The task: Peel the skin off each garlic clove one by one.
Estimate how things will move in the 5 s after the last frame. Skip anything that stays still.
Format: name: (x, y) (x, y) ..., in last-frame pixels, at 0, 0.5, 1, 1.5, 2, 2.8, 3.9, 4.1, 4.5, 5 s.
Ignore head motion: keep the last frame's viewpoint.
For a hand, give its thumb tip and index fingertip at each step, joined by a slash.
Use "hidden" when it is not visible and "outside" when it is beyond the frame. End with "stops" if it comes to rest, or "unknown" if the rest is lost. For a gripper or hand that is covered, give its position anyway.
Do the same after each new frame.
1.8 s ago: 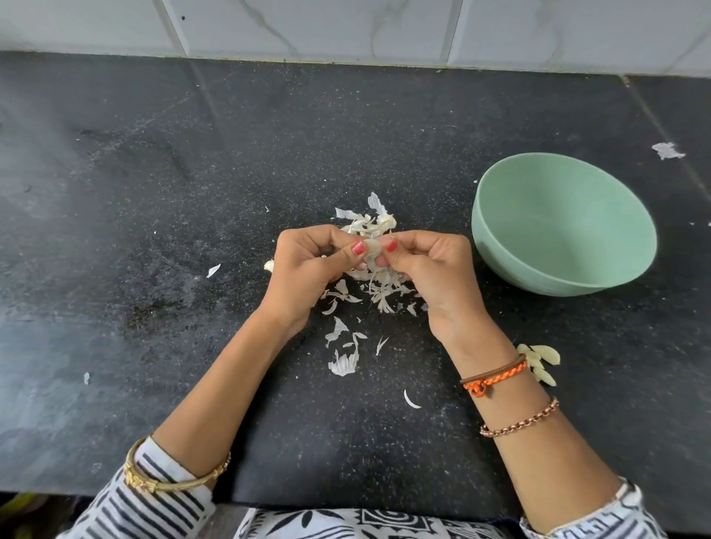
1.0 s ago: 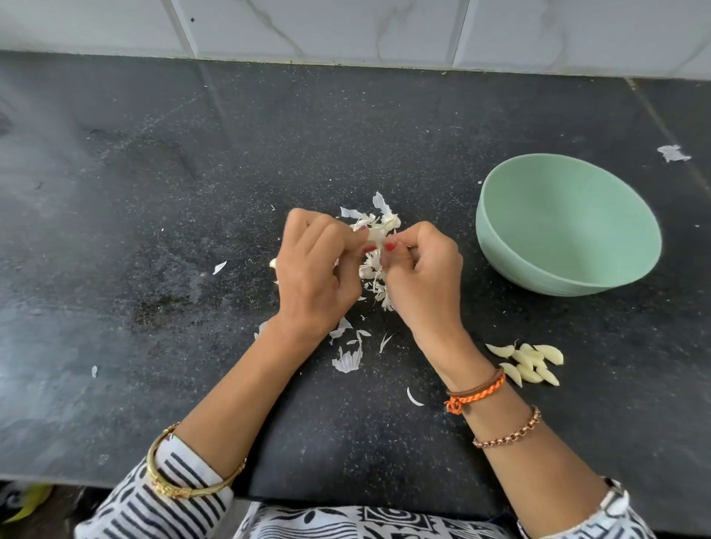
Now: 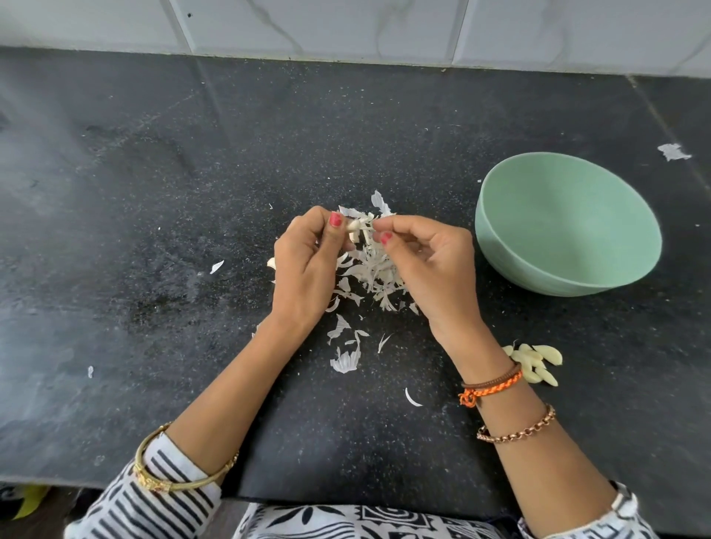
garlic clove: (354, 226) (366, 233) (380, 234) (379, 231) (374, 233) (371, 235) (395, 262) (434, 284) (492, 342) (494, 340)
left hand: (342, 208)/(353, 234) (355, 219)/(352, 246) (338, 220)/(347, 204) (370, 225)/(383, 222) (366, 232)/(369, 222) (361, 232)/(363, 228) (364, 228)/(354, 263) (377, 253)/(381, 239) (368, 253)/(375, 249) (364, 243)/(374, 234)
right hand: (381, 234)/(369, 219) (364, 235)/(366, 222) (387, 230)/(381, 227) (385, 237)/(380, 221) (375, 244)/(378, 223) (368, 241)/(371, 224) (395, 262)/(396, 257) (442, 283)/(435, 274) (497, 338)/(484, 329) (477, 331)/(458, 303)

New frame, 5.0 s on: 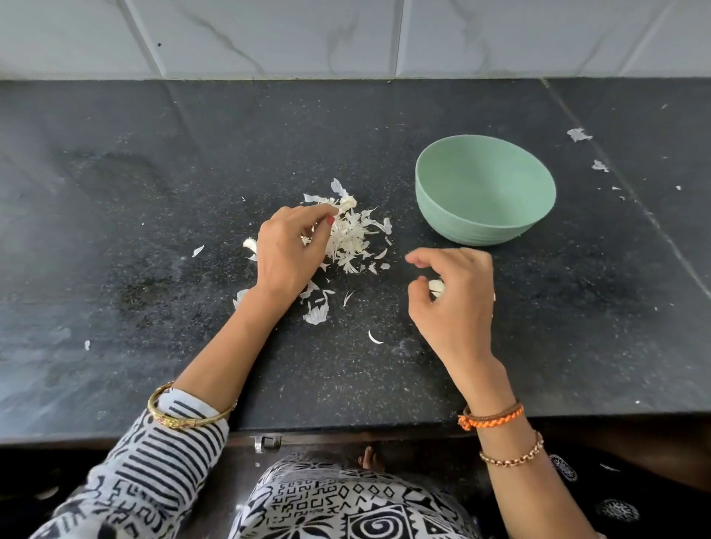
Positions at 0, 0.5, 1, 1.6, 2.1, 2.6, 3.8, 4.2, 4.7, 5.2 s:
garlic clove: (347, 204) hidden hidden (320, 212) (314, 203) (315, 198) (318, 207) (317, 210) (331, 214) (327, 207)
left hand: (325, 216)/(333, 209) (296, 213)/(311, 192) (280, 217)/(291, 199) (306, 208)/(309, 205) (302, 198)/(311, 200) (308, 195)/(312, 191) (313, 214)/(319, 210) (316, 216)/(320, 210) (311, 203)/(316, 199) (323, 204)/(327, 203)
right hand: (423, 277)/(405, 256) (356, 212)/(339, 187) (331, 217)/(314, 208) (320, 212)/(316, 204) (316, 199)/(311, 169) (312, 195)/(312, 185) (317, 201)/(318, 203) (314, 211)/(315, 207) (326, 212)/(326, 204) (334, 206)/(326, 197)

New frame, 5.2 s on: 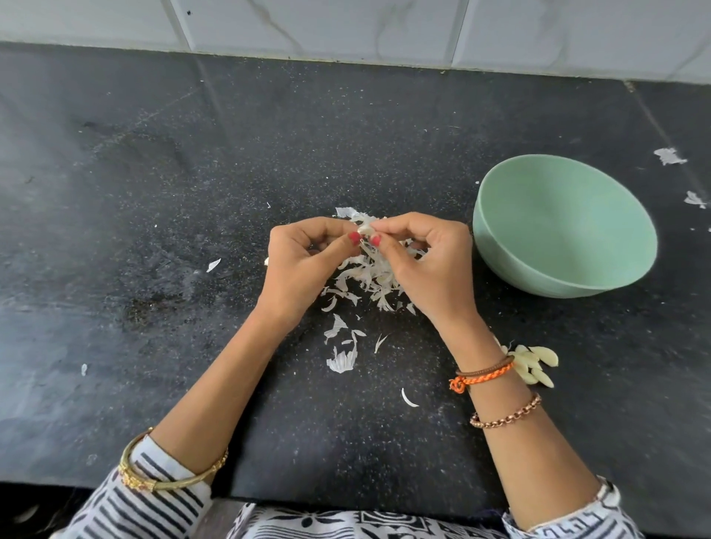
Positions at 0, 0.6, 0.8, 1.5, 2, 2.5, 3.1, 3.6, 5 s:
garlic clove: (366, 231) (377, 222) (383, 213) (362, 234) (364, 230) (375, 230) (365, 243) (372, 231) (371, 235)
left hand: (363, 232)/(368, 231) (359, 242)/(361, 249) (340, 236)/(339, 266) (356, 233)/(365, 230) (357, 225)/(371, 224) (375, 235)/(375, 233) (360, 248)/(366, 250) (367, 235)/(370, 231) (361, 234)/(366, 230)
right hand: (374, 232)/(366, 222) (372, 228)/(367, 224) (386, 217)/(381, 209) (375, 230)/(367, 228) (373, 229)/(369, 227) (383, 221)/(373, 226) (371, 233)/(365, 233) (378, 227)/(371, 227) (378, 234)/(369, 234)

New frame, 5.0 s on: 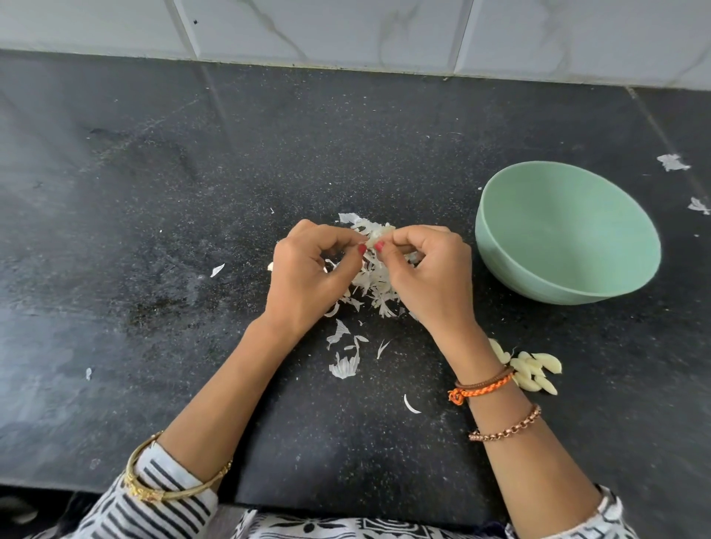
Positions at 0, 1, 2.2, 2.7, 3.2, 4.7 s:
garlic clove: (373, 241) (366, 252) (373, 242) (379, 231) (374, 236) (393, 222)
left hand: (364, 240)/(369, 236) (351, 233)/(353, 244) (363, 232)/(365, 250) (329, 218)/(331, 260) (369, 235)/(378, 233) (330, 224)/(334, 240)
right hand: (380, 240)/(372, 240) (370, 248)/(363, 254) (361, 256)/(372, 242) (376, 233)/(380, 223) (383, 234)/(379, 223) (374, 230)/(383, 225)

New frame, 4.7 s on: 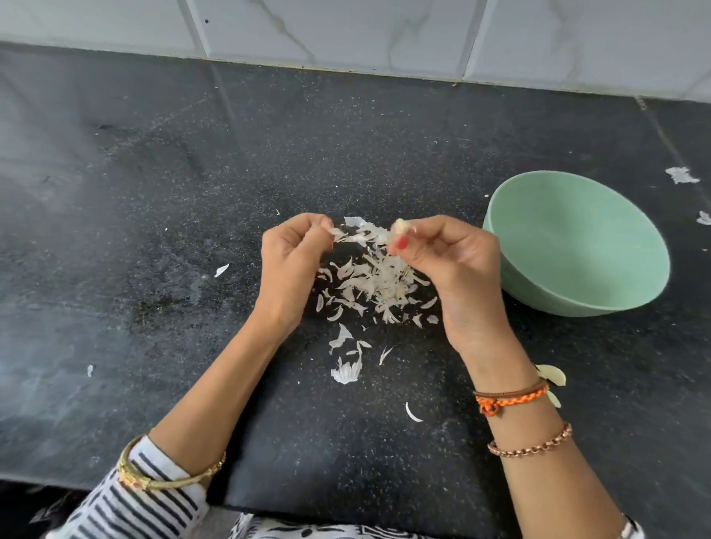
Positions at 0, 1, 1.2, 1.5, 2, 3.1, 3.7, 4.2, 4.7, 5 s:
garlic clove: (400, 229) (370, 258) (377, 257) (374, 259) (383, 243) (375, 245) (377, 244) (377, 244) (360, 233) (355, 235)
left hand: (336, 228)/(340, 245) (365, 254)/(368, 263) (373, 253)/(372, 261) (369, 258)/(370, 265) (363, 235)/(367, 239) (369, 241)/(378, 238) (366, 238)/(376, 236) (374, 234)/(389, 243) (352, 223)/(362, 234) (345, 220)/(357, 240)
right hand: (381, 236)/(390, 231) (386, 252)/(376, 255) (391, 251)/(379, 247) (389, 254)/(380, 258) (388, 244)/(381, 231) (378, 249)/(375, 238) (380, 251)/(373, 240) (383, 242)/(376, 243) (404, 236)/(393, 216) (396, 241)/(387, 215)

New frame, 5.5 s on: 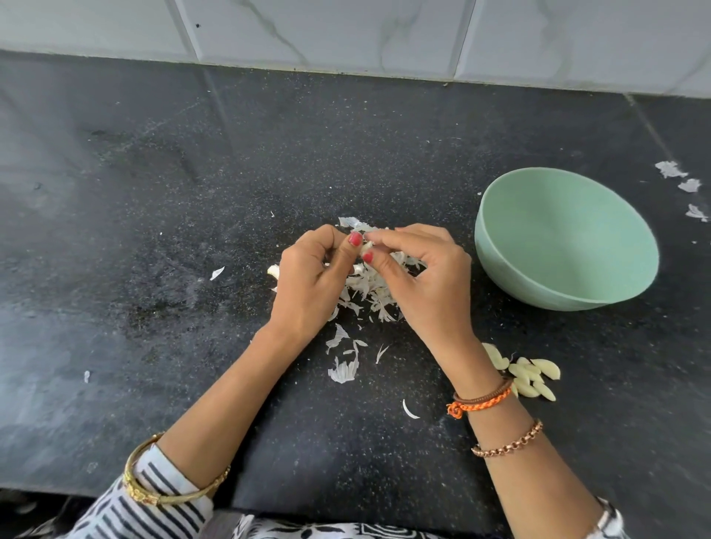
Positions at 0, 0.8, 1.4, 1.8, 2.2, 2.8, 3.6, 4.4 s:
garlic clove: (366, 241) (416, 274) (494, 332) (493, 353) (438, 347) stops
pile of garlic skins: (371, 281) (371, 281) (371, 281) (371, 281) (371, 281) (371, 281) (382, 273) (393, 253)
left hand: (356, 231)/(356, 260) (360, 237)/(346, 273) (372, 251)/(368, 255) (381, 259)/(376, 263) (346, 236)/(335, 190) (319, 227)/(314, 187) (367, 266)/(368, 253) (305, 231)/(320, 217)
right hand: (365, 243)/(367, 226) (415, 271)/(401, 261) (494, 340)/(491, 329) (486, 339)/(486, 343) (477, 324)/(470, 303) (409, 241)/(391, 199) (376, 283)/(375, 249) (435, 250)/(404, 223)

